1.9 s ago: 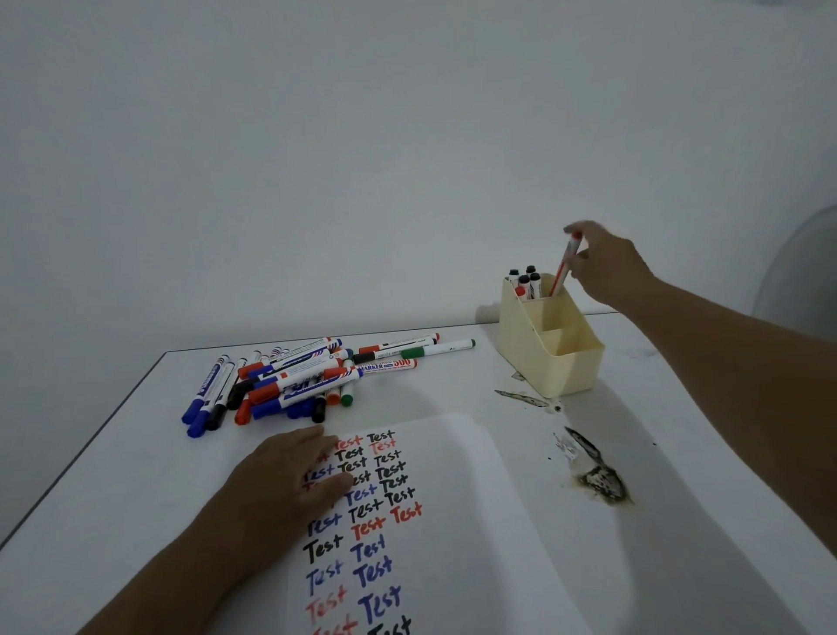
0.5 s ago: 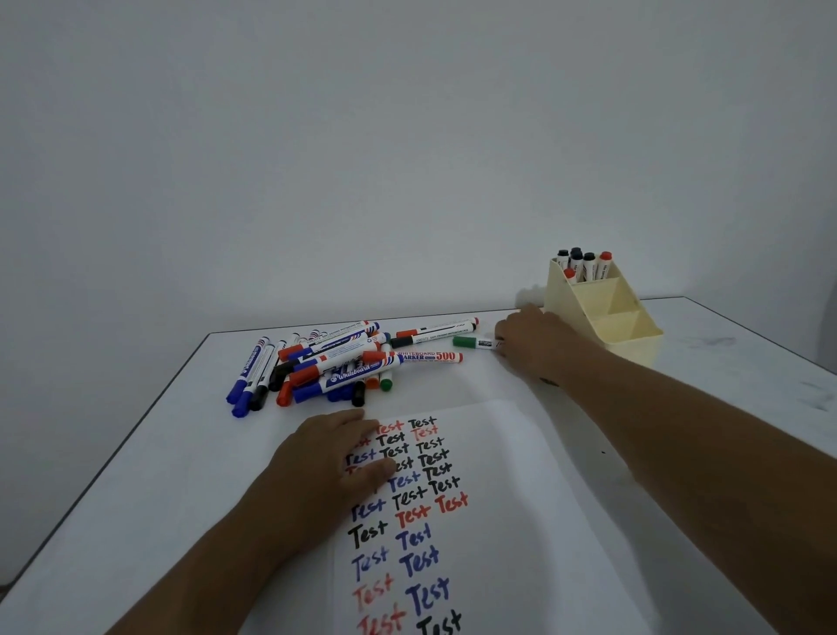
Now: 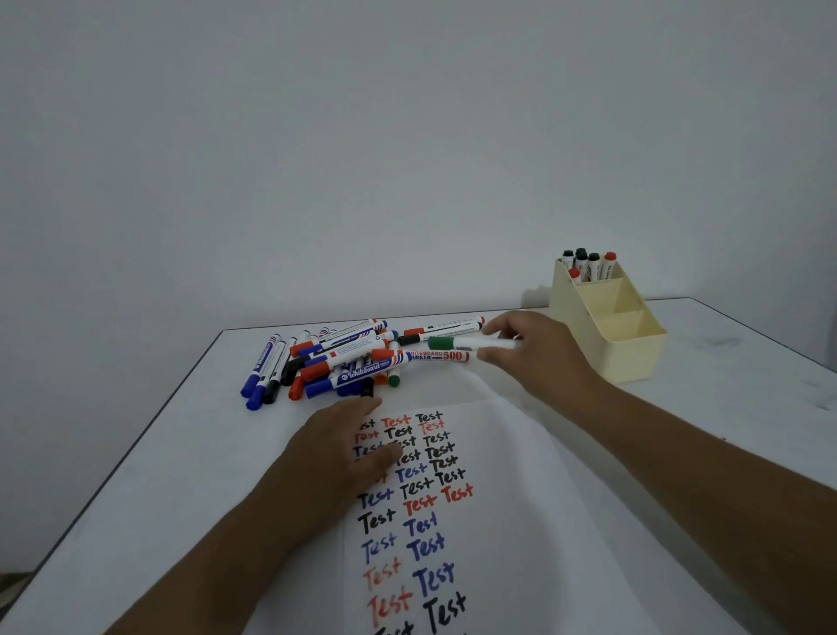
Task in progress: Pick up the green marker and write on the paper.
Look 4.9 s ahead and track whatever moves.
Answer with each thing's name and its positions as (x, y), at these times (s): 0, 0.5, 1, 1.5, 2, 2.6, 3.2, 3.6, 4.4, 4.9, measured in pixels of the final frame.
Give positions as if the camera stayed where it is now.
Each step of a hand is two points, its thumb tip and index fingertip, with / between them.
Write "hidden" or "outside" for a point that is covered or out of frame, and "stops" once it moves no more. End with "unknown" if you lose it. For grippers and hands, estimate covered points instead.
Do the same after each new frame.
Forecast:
green whiteboard marker: (473, 343) (436, 404) (440, 405) (464, 397) (434, 416) (430, 436) (505, 350) (495, 461) stops
left hand: (404, 443)/(381, 389) (405, 420)/(405, 382) (416, 422)/(419, 399) (395, 423)/(385, 388) (401, 425)/(404, 391) (406, 433)/(415, 402) (410, 440)/(399, 380) (413, 488)/(404, 426) (413, 484)/(405, 420) (414, 483)/(405, 419)
right hand: (481, 351)/(486, 336) (434, 414)/(439, 388) (443, 403)/(428, 398) (452, 388)/(448, 378) (438, 426)/(437, 398) (440, 460)/(439, 423) (463, 353)/(485, 338) (442, 490)/(462, 471) (440, 478)/(463, 461) (444, 483)/(468, 469)

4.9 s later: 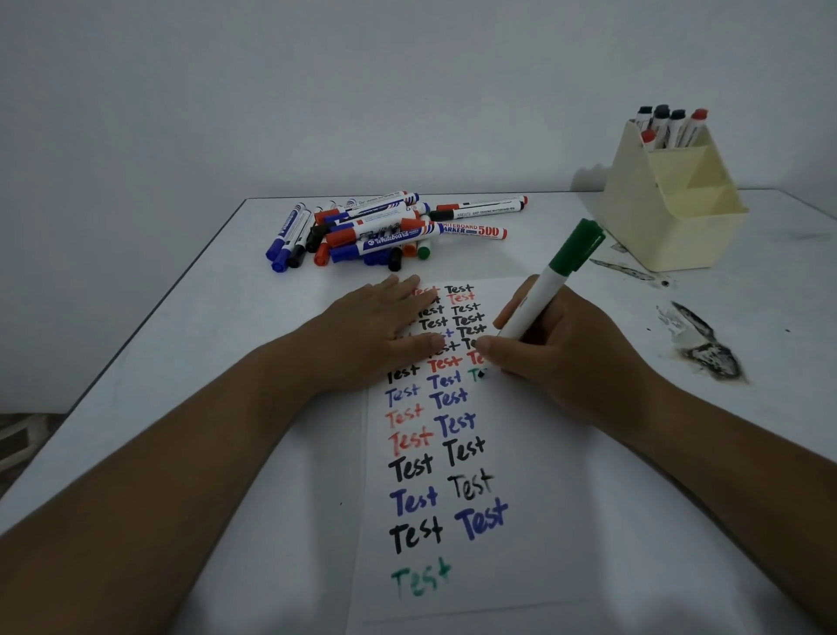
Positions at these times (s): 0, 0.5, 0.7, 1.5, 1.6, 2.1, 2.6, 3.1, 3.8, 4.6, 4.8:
green whiteboard marker: (538, 297) (545, 292) (552, 288) (564, 244) (533, 238) (483, 298) (512, 276) (566, 250) (528, 292) (521, 292) (508, 302)
left hand: (442, 343)/(435, 288) (441, 343)/(435, 289) (441, 344)/(435, 289) (449, 343)/(429, 265) (452, 329)/(424, 235) (460, 307)/(465, 268) (463, 305)/(458, 250) (442, 306)/(453, 290) (450, 301)/(460, 297) (460, 305)/(463, 296) (458, 311)/(458, 291)
right hand: (474, 340)/(500, 329) (481, 336)/(507, 326) (488, 326)/(514, 318) (517, 282)/(526, 288) (522, 284)/(532, 299) (499, 324)/(508, 304) (512, 299)/(530, 289) (546, 276)/(540, 258) (500, 312)/(509, 286) (499, 312)/(502, 285) (501, 319)/(502, 296)

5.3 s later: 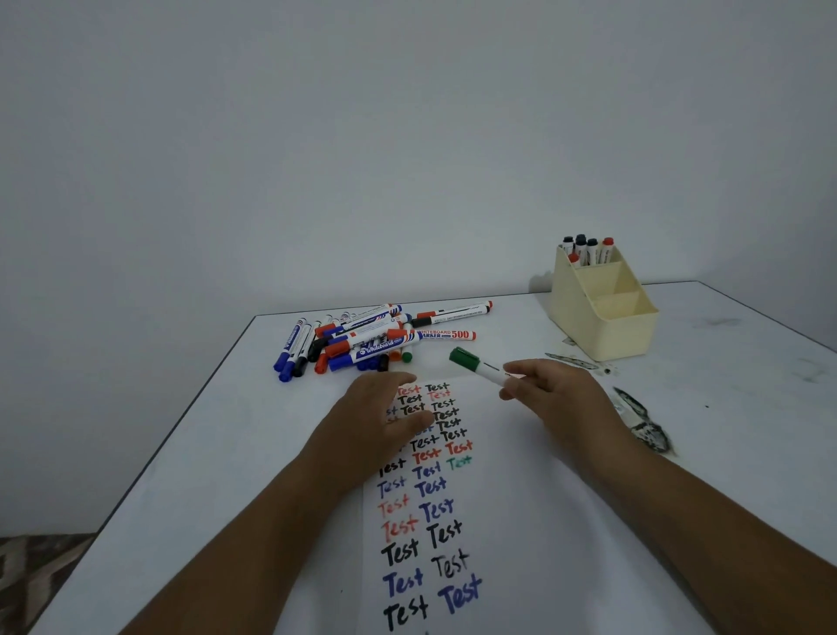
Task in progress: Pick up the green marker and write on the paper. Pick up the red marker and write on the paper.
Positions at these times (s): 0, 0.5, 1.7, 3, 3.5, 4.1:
green whiteboard marker: (494, 374) (580, 280) hidden (612, 248) stops
red whiteboard marker with 500 label: (435, 335) (435, 335) (435, 335) (417, 355) (426, 350) (477, 321)
left hand: (436, 412)/(418, 373) (434, 419)/(418, 386) (432, 416)/(423, 394) (396, 367)/(389, 337) (404, 370)/(409, 369) (388, 378)/(376, 333)
right hand: (507, 377)/(502, 374) (589, 261)/(618, 236) (540, 242)/(531, 236) (431, 357)/(431, 350) (422, 340)/(412, 343) (454, 306)/(458, 313)

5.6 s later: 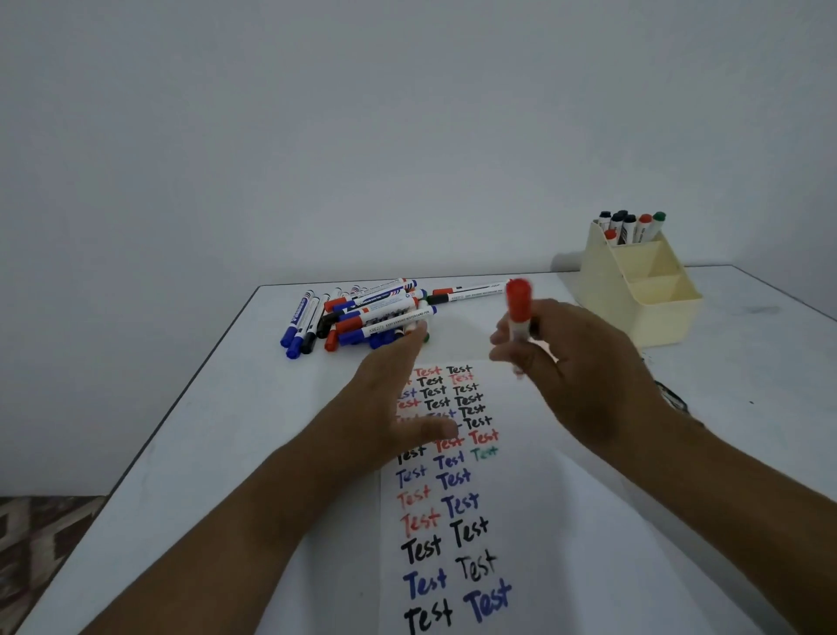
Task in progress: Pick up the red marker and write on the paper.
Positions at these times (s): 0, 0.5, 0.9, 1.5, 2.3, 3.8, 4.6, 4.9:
red whiteboard marker with 500 label: (519, 327) (547, 375) (535, 387) (535, 385) (540, 386) (498, 379) (448, 378) (442, 372)
left hand: (465, 430)/(427, 321) (464, 455)/(453, 375) (462, 457)/(454, 381) (462, 458)/(454, 381) (463, 458)/(454, 383) (473, 426)/(425, 312) (446, 379)/(439, 364) (446, 384)/(441, 348)
right hand: (498, 335)/(498, 337) (501, 419)/(515, 387) (490, 436)/(504, 415) (486, 439)/(502, 418) (494, 441)/(511, 421) (519, 404)/(511, 371) (470, 385)/(474, 372) (472, 378)/(475, 369)

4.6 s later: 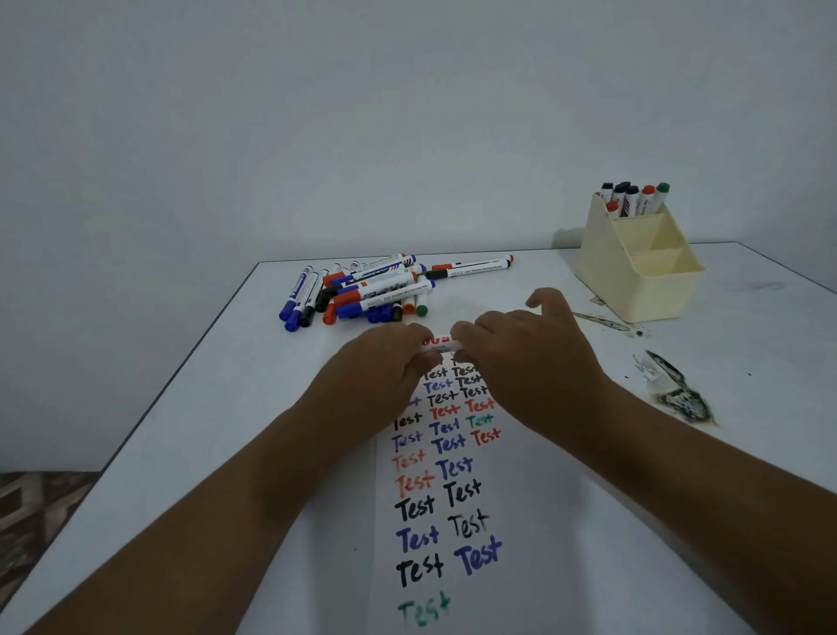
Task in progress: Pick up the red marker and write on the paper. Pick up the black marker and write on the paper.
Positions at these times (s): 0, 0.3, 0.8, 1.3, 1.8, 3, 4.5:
red whiteboard marker with 500 label: (442, 344) (436, 338) (511, 295) (500, 310) (488, 321) (670, 137) (643, 187)
left hand: (439, 344)/(433, 331) (439, 349)/(434, 315) (419, 343)/(421, 317) (425, 348)/(430, 325) (422, 341)/(432, 337) (447, 386)/(426, 338) (446, 384)/(426, 336)
right hand: (463, 350)/(467, 338) (465, 344)/(468, 335) (493, 296)/(496, 288) (486, 314)/(487, 302) (466, 327)/(472, 315) (661, 139)/(699, 67) (511, 238)/(498, 225)

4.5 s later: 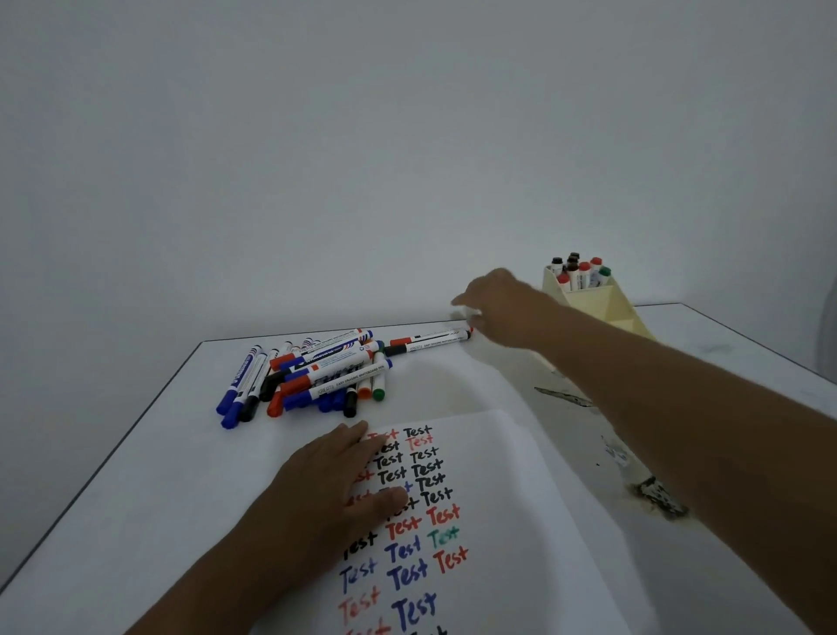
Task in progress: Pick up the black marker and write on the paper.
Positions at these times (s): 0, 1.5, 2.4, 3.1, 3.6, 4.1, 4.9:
black whiteboard marker: (426, 343) (405, 403) (427, 413) (386, 424) (389, 436) (457, 400) (498, 476)
left hand: (403, 493)/(382, 429) (381, 430)/(381, 407) (363, 429)/(370, 385) (358, 427)/(371, 392) (368, 439)/(380, 391) (401, 504)/(383, 409) (401, 529)/(401, 448)
right hand: (468, 314)/(454, 300) (410, 419)/(410, 389) (427, 434)/(421, 404) (405, 438)/(396, 413) (403, 449)/(406, 433) (437, 396)/(443, 406) (453, 522)/(473, 484)

